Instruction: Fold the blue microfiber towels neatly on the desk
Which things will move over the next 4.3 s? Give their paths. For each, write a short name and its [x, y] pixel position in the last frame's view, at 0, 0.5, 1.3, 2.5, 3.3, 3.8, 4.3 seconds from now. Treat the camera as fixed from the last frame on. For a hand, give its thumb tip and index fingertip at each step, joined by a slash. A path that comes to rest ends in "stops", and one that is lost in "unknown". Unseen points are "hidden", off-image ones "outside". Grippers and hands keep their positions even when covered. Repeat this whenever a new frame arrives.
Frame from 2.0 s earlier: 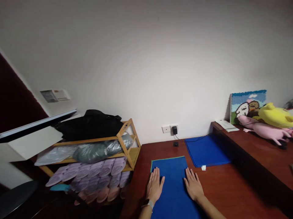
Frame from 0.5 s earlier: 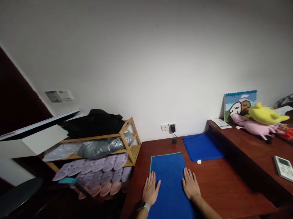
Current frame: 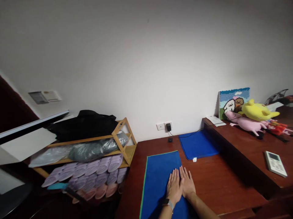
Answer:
left hand: [183, 180]/[180, 170] [156, 185]/[152, 175] [180, 186]/[177, 175] [183, 193]/[180, 180] [151, 209]/[147, 194] [153, 206]/[150, 191] [188, 198]/[185, 185]
right hand: [179, 179]/[178, 169] [178, 176]/[179, 167] [181, 185]/[180, 174] [183, 195]/[181, 182] [184, 201]/[185, 187] [184, 204]/[184, 189] [185, 206]/[183, 190]

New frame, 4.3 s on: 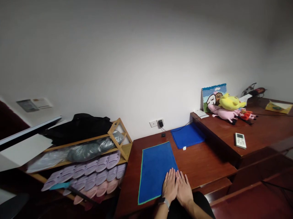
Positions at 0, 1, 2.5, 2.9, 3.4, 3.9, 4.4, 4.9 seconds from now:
left hand: [178, 178]/[176, 170] [147, 199]/[144, 188] [173, 181]/[169, 171] [148, 189]/[143, 179] [149, 189]/[144, 178] [149, 188]/[144, 178] [163, 174]/[160, 166] [150, 179]/[146, 172]
right hand: [176, 185]/[175, 174] [176, 186]/[175, 176] [175, 183]/[175, 173] [174, 183]/[175, 172] [171, 173]/[173, 164] stops

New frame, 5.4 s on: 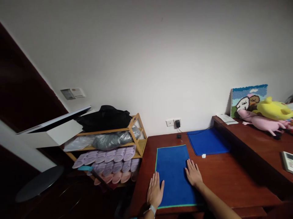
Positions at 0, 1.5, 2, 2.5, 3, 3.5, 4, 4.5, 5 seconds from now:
left hand: [163, 181]/[159, 173] [166, 168]/[162, 161] [166, 168]/[161, 161] [185, 160]/[184, 154] [168, 158]/[165, 153] [165, 158]/[162, 151] [164, 159]/[161, 151] [184, 150]/[182, 145] [160, 154]/[157, 148]
right hand: [186, 169]/[188, 161] [186, 168]/[188, 161] [185, 162]/[187, 155] [185, 163]/[186, 156] [184, 161]/[186, 155] [182, 155]/[183, 149] [180, 151]/[183, 146] [182, 153]/[182, 147] unknown

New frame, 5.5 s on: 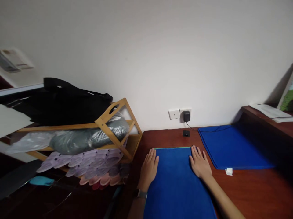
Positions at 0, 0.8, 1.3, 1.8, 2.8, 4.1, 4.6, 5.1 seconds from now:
stack of folded blue towels: [233, 147] [233, 147] [233, 147] [233, 147] [233, 147] [233, 147] [233, 145] [237, 157]
left hand: [159, 158]/[158, 148] [159, 194]/[153, 178] outside/[163, 212] outside outside unknown
right hand: [190, 156]/[192, 147] [196, 189]/[197, 173] outside/[207, 208] outside/[205, 218] outside unknown

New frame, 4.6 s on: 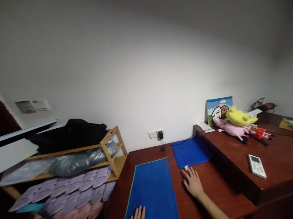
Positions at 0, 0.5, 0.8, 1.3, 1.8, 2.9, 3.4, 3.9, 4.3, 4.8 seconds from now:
blue towel with green edging: [152, 191] [152, 191] [152, 191] [152, 191] [152, 191] [139, 213] [133, 217] outside outside outside
stack of folded blue towels: [190, 151] [192, 160] [196, 174] [198, 181] [199, 190] stops
right hand: [185, 180]/[182, 171] [183, 183]/[183, 175] [186, 209]/[185, 196] [182, 215]/[180, 200] outside/[177, 212] outside outside/[158, 214] [168, 213]/[165, 217] [170, 205]/[163, 200] outside

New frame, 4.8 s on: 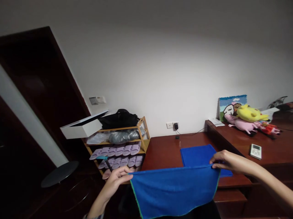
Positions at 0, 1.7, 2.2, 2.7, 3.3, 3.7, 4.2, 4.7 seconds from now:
blue towel with green edging: [175, 190] [201, 160] [200, 159] [198, 164] stops
left hand: [133, 174]/[131, 176] [183, 178]/[188, 178] [190, 169]/[193, 167] [192, 175]/[193, 167] [200, 160]/[199, 154] [203, 155]/[200, 149] [185, 152]/[184, 147] [206, 157]/[204, 150]

